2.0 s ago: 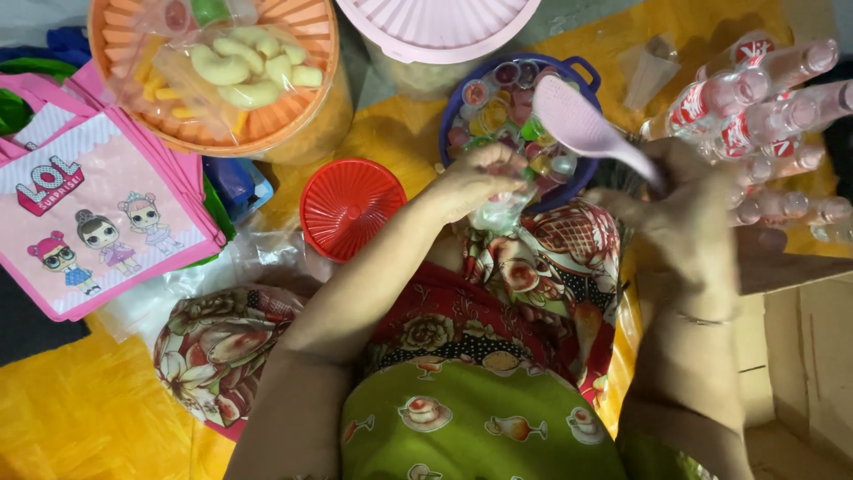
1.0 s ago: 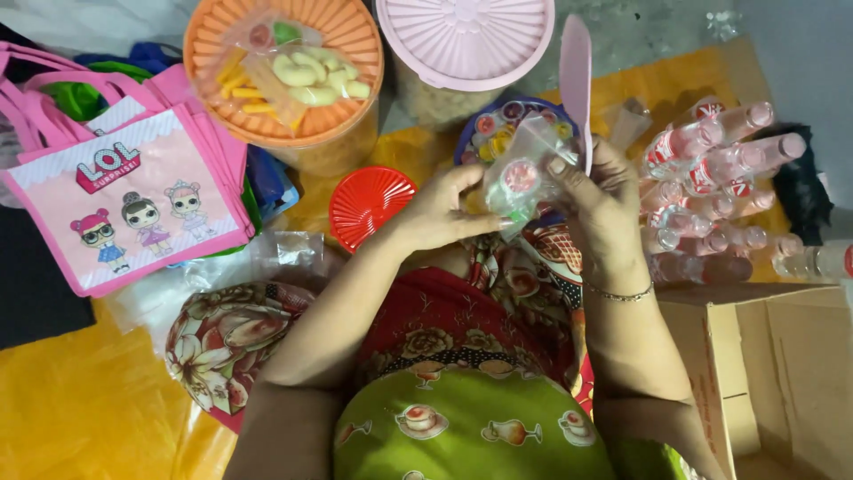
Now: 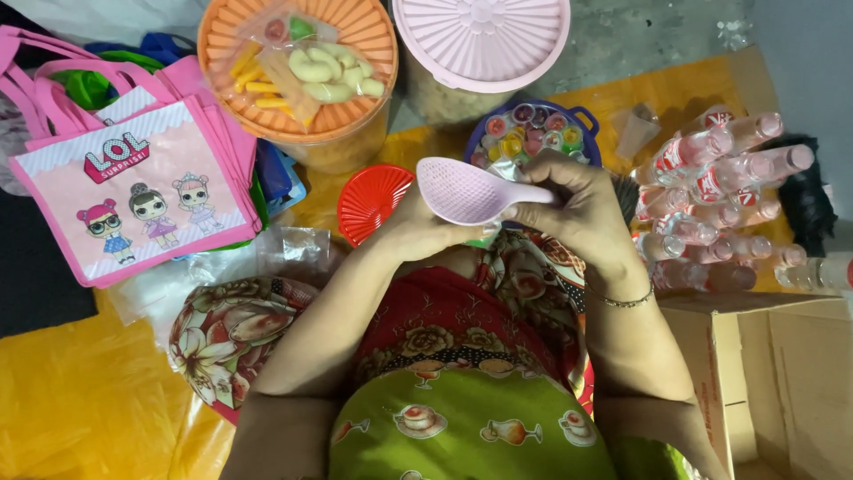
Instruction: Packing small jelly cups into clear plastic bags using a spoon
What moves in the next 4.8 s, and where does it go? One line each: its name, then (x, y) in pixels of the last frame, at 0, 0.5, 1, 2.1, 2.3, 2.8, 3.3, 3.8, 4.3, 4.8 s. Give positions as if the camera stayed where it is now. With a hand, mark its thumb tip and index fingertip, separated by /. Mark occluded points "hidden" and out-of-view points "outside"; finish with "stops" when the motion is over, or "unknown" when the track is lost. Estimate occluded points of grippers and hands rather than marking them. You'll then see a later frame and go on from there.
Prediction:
pink plastic spoon: (480, 192) (484, 178) (486, 173) (474, 163) (460, 166) (457, 180) (445, 201) (463, 199) (516, 146) (540, 183)
clear bag of jelly cups: (493, 220) (492, 212) (475, 219) (471, 214) (471, 219) (462, 212) (461, 212) (462, 236) (449, 204) (444, 205)
left hand: (486, 237)/(480, 191) (481, 218)/(485, 190) (481, 206)/(477, 186) (470, 214)/(473, 196) (470, 212)/(474, 188) (468, 209)/(469, 187) (461, 217)/(466, 201) (456, 235)/(460, 217) (468, 202)/(463, 182) (459, 202)/(453, 192)
right hand: (500, 213)/(518, 189) (512, 202)/(529, 178) (511, 195)/(528, 191) (502, 199)/(520, 189) (502, 192)/(519, 180) (493, 201)/(506, 186) (485, 215)/(491, 189) (493, 212)/(504, 202) (558, 175)/(556, 169) (571, 205)/(562, 205)

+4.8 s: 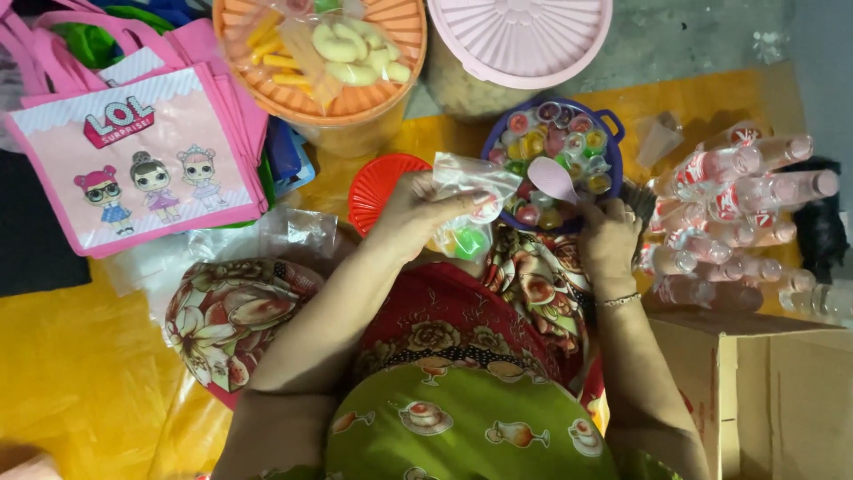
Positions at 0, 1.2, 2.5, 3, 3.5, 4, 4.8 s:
pink plastic spoon: (561, 187) (542, 184) stops
clear bag of jelly cups: (469, 207) (459, 240) (470, 253) (460, 247) (460, 248) (456, 245) (468, 259)
left hand: (485, 205)/(480, 193) (475, 244)/(476, 223) (479, 243)/(486, 240) (470, 237)/(481, 242) (459, 237)/(461, 251) (459, 232)/(461, 242) (478, 271)/(477, 252)
right hand: (589, 212)/(579, 211) (492, 235)/(504, 229) (498, 246)/(500, 241) (488, 237)/(491, 234) (478, 240)/(481, 237) (468, 241)/(471, 238) (467, 221)/(470, 226)

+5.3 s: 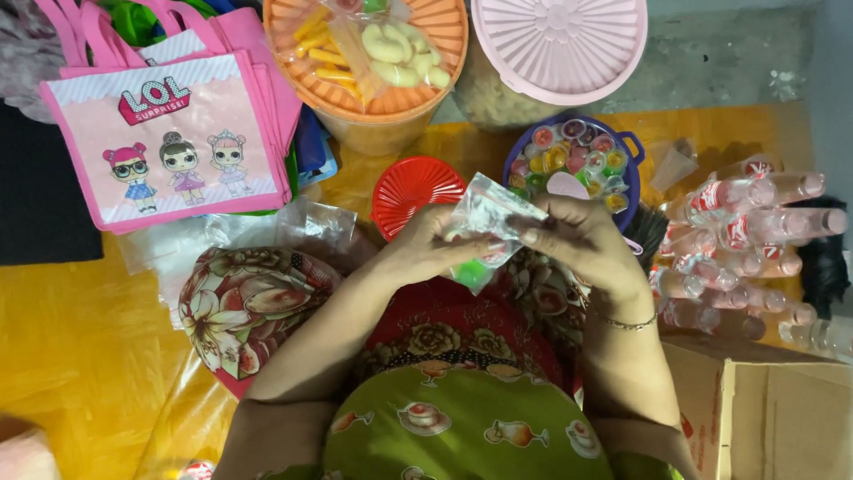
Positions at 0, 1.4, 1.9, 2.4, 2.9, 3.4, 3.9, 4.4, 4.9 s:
clear bag of jelly cups: (486, 233) (430, 219) (462, 2) (403, 51) hidden hidden hidden hidden hidden
clear bag of pale curved snacks: (401, 56) (401, 56) (401, 56) (389, 57) (435, 20) (410, 42) (419, 50) (436, 27) (430, 40)
left hand: (489, 250)/(493, 240) (417, 184)/(435, 183) (316, 147)/(325, 131) (353, 106)/(354, 79) (389, 110)/(389, 82) (380, 111)/(374, 81) (421, 101)/(391, 47) (463, 108)/(430, 50) (450, 96)/(391, 40)
right hand: (523, 234)/(515, 230) (464, 194)/(463, 201) outside/(498, 5) (388, 92)/(414, 35) (434, 40)/(446, 14) (404, 65)/(427, 25) (433, 67)/(425, 28) outside outside/(462, 24)

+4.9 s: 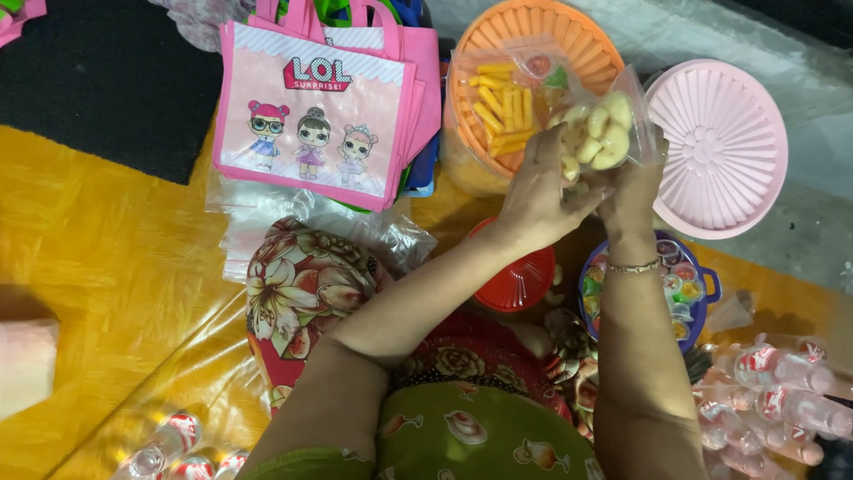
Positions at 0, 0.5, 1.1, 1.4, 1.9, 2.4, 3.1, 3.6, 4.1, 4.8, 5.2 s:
clear bag of jelly cups: hidden (651, 115) (633, 223) hidden hidden hidden hidden hidden hidden hidden hidden
clear bag of pale curved snacks: (597, 133) (595, 127) (560, 151) (567, 158) (570, 215) (604, 215) (572, 163) (575, 159) stops
empty clear plastic bag: hidden hidden hidden hidden hidden hidden hidden hidden hidden (397, 249) (383, 239)
left hand: (603, 193)/(568, 122) (604, 193)/(553, 126) (592, 186)/(552, 157) (595, 188)/(552, 155) (583, 218)/(548, 166) (592, 225)/(591, 182) (562, 225)/(551, 179) (545, 225)/(550, 195) (480, 271)/(468, 274) (373, 241)/(370, 244) (340, 231)/(347, 229)
right hand: (660, 118)/(637, 135) (639, 138)/(641, 131) (648, 240)/(650, 255) (581, 239)/(583, 242) (578, 234)/(576, 229) (595, 221)/(594, 220) (634, 154)/(632, 146) (624, 180)/(660, 153) (578, 253)/(577, 247) (448, 280)/(446, 275) (406, 245)/(421, 224)

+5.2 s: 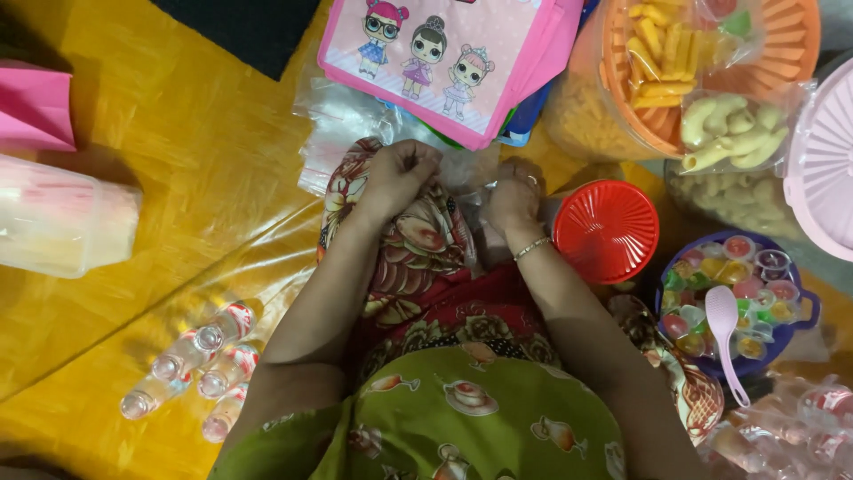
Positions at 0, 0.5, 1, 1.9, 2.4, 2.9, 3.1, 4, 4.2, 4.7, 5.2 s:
empty clear plastic bag: (467, 180) (480, 201) (579, 269) (634, 309) (644, 319) (631, 304) (649, 302) (629, 321) (628, 314) (646, 333) (648, 309)
left hand: (433, 160)/(439, 160) (456, 176)/(459, 165) (570, 257)/(567, 259) (630, 352)/(644, 305) (635, 326)/(639, 316) (625, 306)/(623, 289) (630, 306)/(633, 290) (606, 304)/(591, 319) (616, 306)/(596, 308) (632, 385)/(696, 292) (616, 319)/(635, 280)
right hand: (483, 193)/(503, 174) (511, 202)/(507, 201) (636, 244)/(624, 223) (624, 301)/(630, 312) (643, 306)/(636, 329) (639, 292)/(625, 311) (649, 296)/(633, 313) (650, 321)/(651, 330) (640, 317)/(650, 316) (637, 329)/(665, 316) (682, 334)/(648, 321)

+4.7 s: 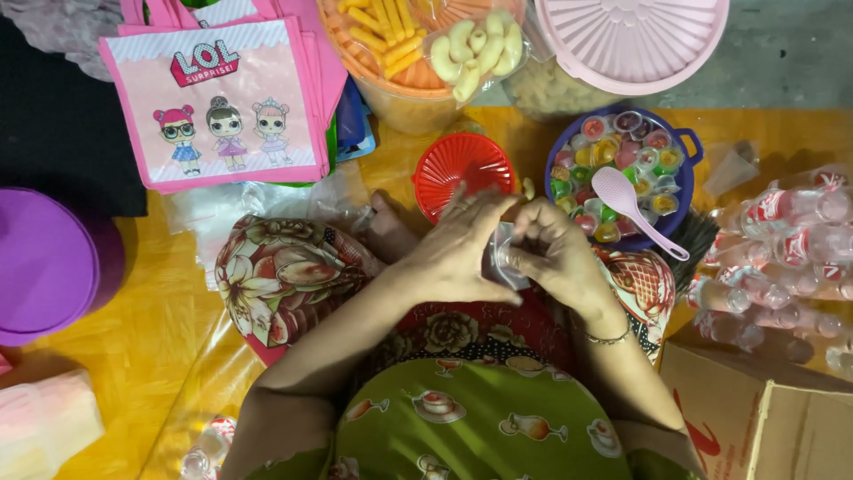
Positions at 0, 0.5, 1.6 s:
empty clear plastic bag: (505, 255) (502, 233) (499, 243)
left hand: (517, 306)/(520, 198) (504, 254)/(494, 212) (516, 252)/(509, 215)
right hand: (505, 254)/(515, 231) (513, 242)/(493, 245) (609, 210)/(617, 199)

